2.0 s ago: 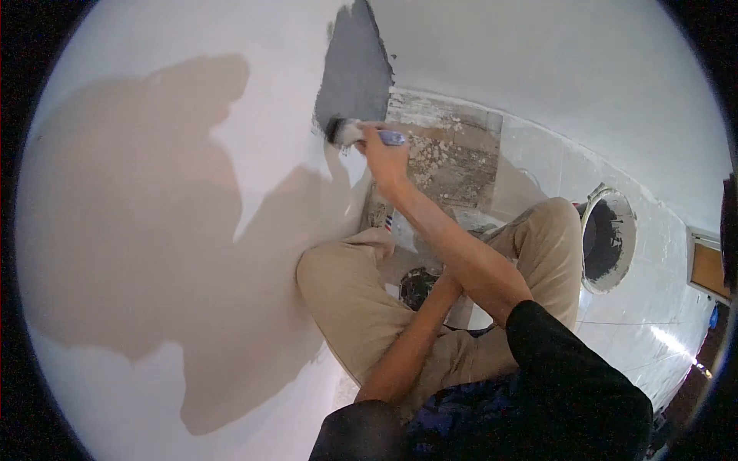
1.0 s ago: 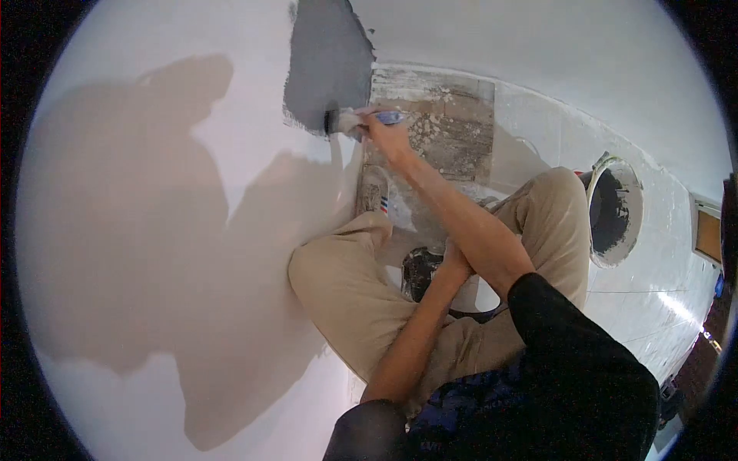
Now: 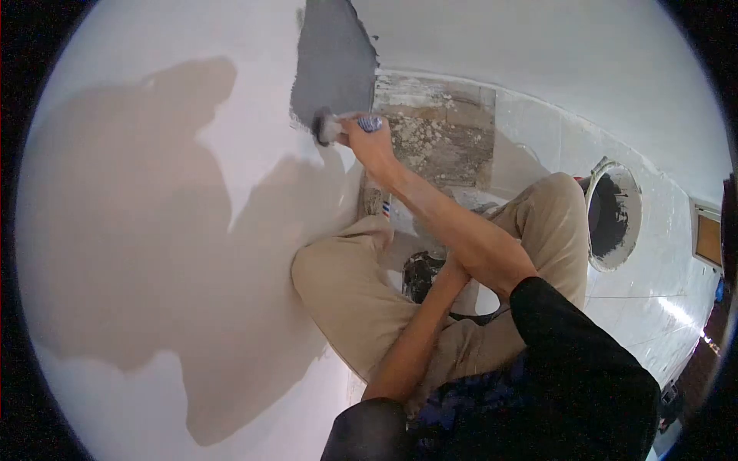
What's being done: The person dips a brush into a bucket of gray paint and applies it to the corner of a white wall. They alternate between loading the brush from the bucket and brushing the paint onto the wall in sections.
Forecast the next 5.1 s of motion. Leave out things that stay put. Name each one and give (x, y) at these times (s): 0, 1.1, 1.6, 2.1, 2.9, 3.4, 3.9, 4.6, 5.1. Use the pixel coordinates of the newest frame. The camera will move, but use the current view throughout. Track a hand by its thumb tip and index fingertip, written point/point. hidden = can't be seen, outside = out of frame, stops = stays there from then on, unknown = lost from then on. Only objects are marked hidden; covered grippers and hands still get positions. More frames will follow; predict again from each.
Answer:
paintbrush with blue and white handle: (344, 127) (390, 143) (420, 137) (393, 133) (360, 130) (358, 134) (359, 143) (352, 136) (351, 136)
right hand: (346, 121)/(342, 121) (408, 165)/(389, 154) (426, 146)/(420, 138) (395, 129)/(391, 130) (363, 125)/(359, 125) (359, 128)/(355, 129) (365, 149)/(357, 140) (357, 137)/(354, 134) (356, 134)/(354, 132)

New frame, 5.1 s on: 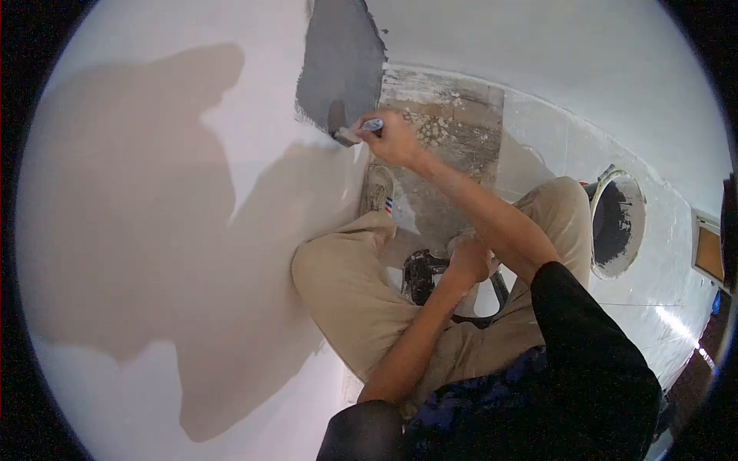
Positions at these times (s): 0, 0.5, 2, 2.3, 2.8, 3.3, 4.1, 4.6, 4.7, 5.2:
paintbrush with blue and white handle: (357, 131) (345, 122) (344, 125) (337, 110) (329, 101) (332, 111) (408, 82) (642, 255) (634, 248) (596, 221)
left hand: (495, 259)/(490, 237) (494, 255)/(489, 236) (496, 247)/(493, 224) (498, 250)/(495, 232) (496, 244)/(493, 229) (487, 250)/(485, 235) (490, 253)/(482, 230) (475, 257)/(467, 236) (470, 258)/(462, 238) (467, 257)/(458, 246)
right hand: (364, 130)/(361, 127) (359, 125)/(350, 123) (348, 130)/(344, 127) (341, 120)/(336, 117) (331, 111)/(329, 111) (339, 120)/(328, 119) (419, 95)/(412, 89) (649, 260)/(646, 252) (635, 252)/(634, 244) (594, 238)/(591, 224)

